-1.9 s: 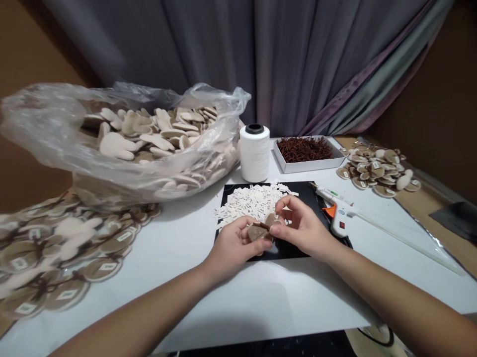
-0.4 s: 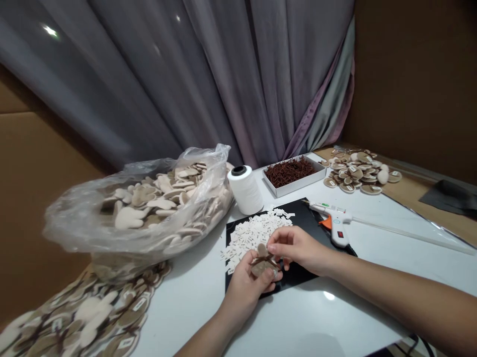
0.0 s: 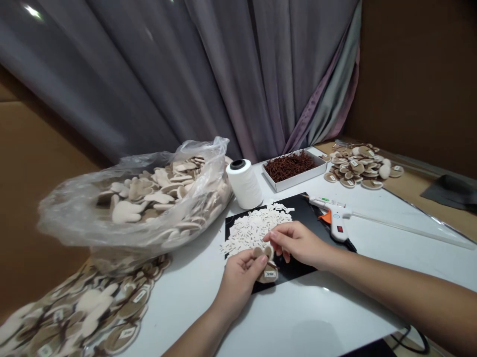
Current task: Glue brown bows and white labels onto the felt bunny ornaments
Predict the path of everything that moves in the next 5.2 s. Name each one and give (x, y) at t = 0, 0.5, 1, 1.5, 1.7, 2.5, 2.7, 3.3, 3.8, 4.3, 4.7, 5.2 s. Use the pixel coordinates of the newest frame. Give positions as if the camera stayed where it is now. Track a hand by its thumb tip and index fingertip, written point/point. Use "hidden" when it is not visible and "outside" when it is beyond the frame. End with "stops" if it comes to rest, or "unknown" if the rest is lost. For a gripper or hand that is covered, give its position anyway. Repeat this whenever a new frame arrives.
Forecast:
felt bunny ornament with bow and label: (266, 266) (258, 252) (261, 258) (262, 246) (260, 245) (266, 268) (271, 271) (269, 265) (277, 277) (267, 260) stops
left hand: (269, 255)/(271, 263) (255, 245)/(259, 248) (255, 251)/(248, 240) (259, 250)/(254, 234) (261, 254)/(249, 228) (262, 250)/(249, 230) (269, 259)/(251, 230) (270, 265)/(249, 231) (266, 256)/(261, 240) (263, 252)/(258, 242) (265, 256)/(260, 251) (262, 255)/(259, 256)
right hand: (266, 236)/(267, 249) (261, 264)/(263, 255) (266, 259)/(275, 258) (265, 248)/(271, 251) (265, 247)/(270, 252) (270, 264)/(276, 268) (268, 254)/(276, 264) (270, 249)/(278, 261) (268, 249)/(281, 260) (268, 262)/(261, 244) (268, 267)/(260, 250) (268, 265)/(265, 237)

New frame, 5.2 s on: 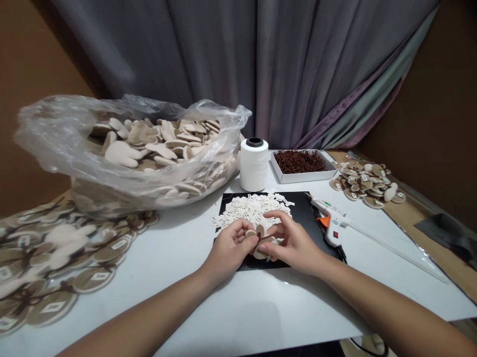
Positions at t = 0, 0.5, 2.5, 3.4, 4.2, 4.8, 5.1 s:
felt bunny ornament with bow and label: (260, 243) (326, 170) hidden hidden hidden hidden hidden
plain brown felt bunny: hidden hidden (117, 138) (258, 264) (255, 258) (255, 257) (256, 261)
left hand: (257, 236)/(253, 236) (248, 223)/(247, 221) (136, 125)/(125, 138) (258, 277)/(258, 268) (258, 268)/(254, 266) stops
right hand: (262, 247)/(263, 220) (324, 175)/(331, 174) (325, 193)/(323, 194) (268, 279)/(267, 269) (266, 268)/(262, 269) (266, 267)/(263, 268) (266, 265)/(265, 267)

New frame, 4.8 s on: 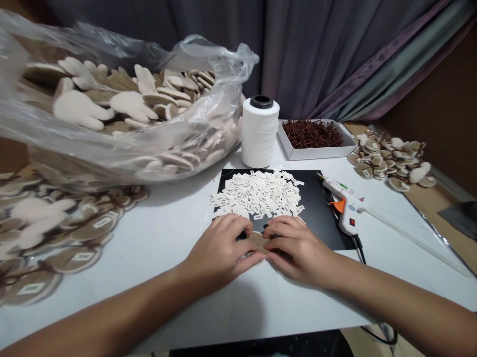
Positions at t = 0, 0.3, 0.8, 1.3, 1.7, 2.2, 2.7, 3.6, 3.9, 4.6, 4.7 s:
plain brown felt bunny: (256, 242) (256, 246) (257, 255) (255, 249) (255, 245) (262, 246) (245, 258) (245, 231) (245, 234) (247, 238) (248, 239)
left hand: (261, 253)/(256, 250) (259, 253)/(257, 251) (257, 258)/(254, 254) (259, 261)/(264, 237) (251, 244)/(258, 242) (250, 244)/(254, 247) (238, 259)/(244, 261) (233, 237)/(236, 245) (238, 236)/(241, 243) (237, 242)/(241, 249) (237, 242)/(240, 249)
right hand: (268, 254)/(264, 253) (268, 251)/(267, 253) (271, 252)/(268, 254) (270, 252)/(273, 249) (266, 245)/(276, 235) (267, 249)/(276, 234) (216, 173)/(219, 170) (244, 220)/(250, 226) (249, 241)/(252, 256) (231, 144)/(235, 149) (234, 160)/(236, 164)

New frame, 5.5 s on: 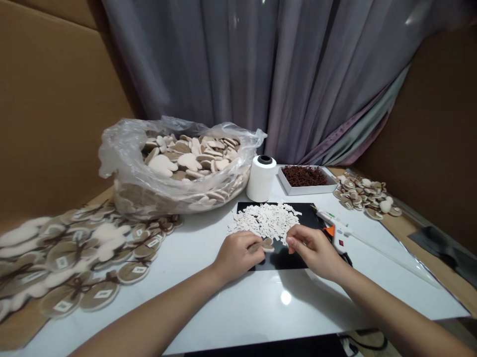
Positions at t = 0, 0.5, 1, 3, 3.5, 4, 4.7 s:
plain brown felt bunny: (265, 245) (274, 201) (277, 200) (257, 226) (259, 229) (264, 237) (271, 244)
left hand: (258, 249)/(262, 254) (273, 201)/(271, 207) (280, 201)/(275, 208) (256, 226)/(253, 229) (257, 229)/(259, 231) (262, 236)/(264, 239) (264, 245)/(265, 253)
right hand: (288, 238)/(289, 248) (300, 219)/(302, 228) (311, 244)/(308, 253) unknown

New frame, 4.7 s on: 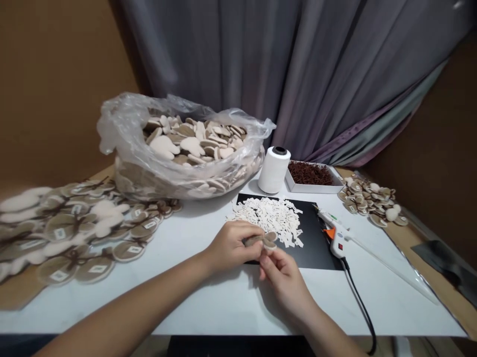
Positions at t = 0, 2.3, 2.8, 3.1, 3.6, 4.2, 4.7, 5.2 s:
plain brown felt bunny: (267, 240) (267, 248) (266, 248) (264, 249) (264, 250) (263, 247) (265, 251) (262, 256)
white thread strand: hidden hidden hidden hidden (277, 236) (276, 239) (266, 237) (268, 240)
right hand: (262, 253)/(261, 268) (283, 243)/(290, 255) (282, 245)/(288, 259) (276, 250)/(269, 250) (272, 253)/(267, 257) (271, 254)/(269, 256) (270, 258)/(267, 248) (270, 257)/(270, 256)

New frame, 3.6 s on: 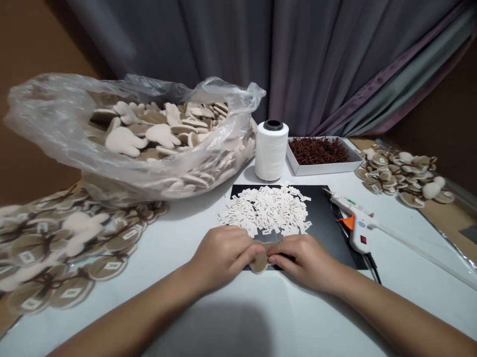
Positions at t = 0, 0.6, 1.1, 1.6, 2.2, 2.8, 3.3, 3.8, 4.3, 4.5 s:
plain brown felt bunny: (261, 257) (261, 251) (264, 256) (260, 262) (260, 262) (264, 253) (261, 253) (266, 252) (273, 228) (283, 231)
white thread strand: (277, 238) (277, 239) (264, 238) (266, 241) hidden hidden hidden hidden (274, 251) hidden
left hand: (256, 246)/(248, 261) (259, 260)/(258, 262) (260, 261)/(266, 263) (258, 263)/(260, 257) (261, 264)/(266, 259) (258, 256)/(261, 258) (260, 252)/(266, 252) (261, 251)/(262, 253) (268, 231)/(269, 232) (281, 235)/(280, 237)
right hand: (272, 258)/(267, 263) (271, 259)/(270, 261) (270, 264)/(266, 252) (270, 262)/(270, 260) (272, 262)/(275, 266) (270, 258)/(273, 261) (272, 250)/(271, 254) (272, 253)/(275, 256) (279, 271)/(284, 284) (289, 230)/(288, 245)

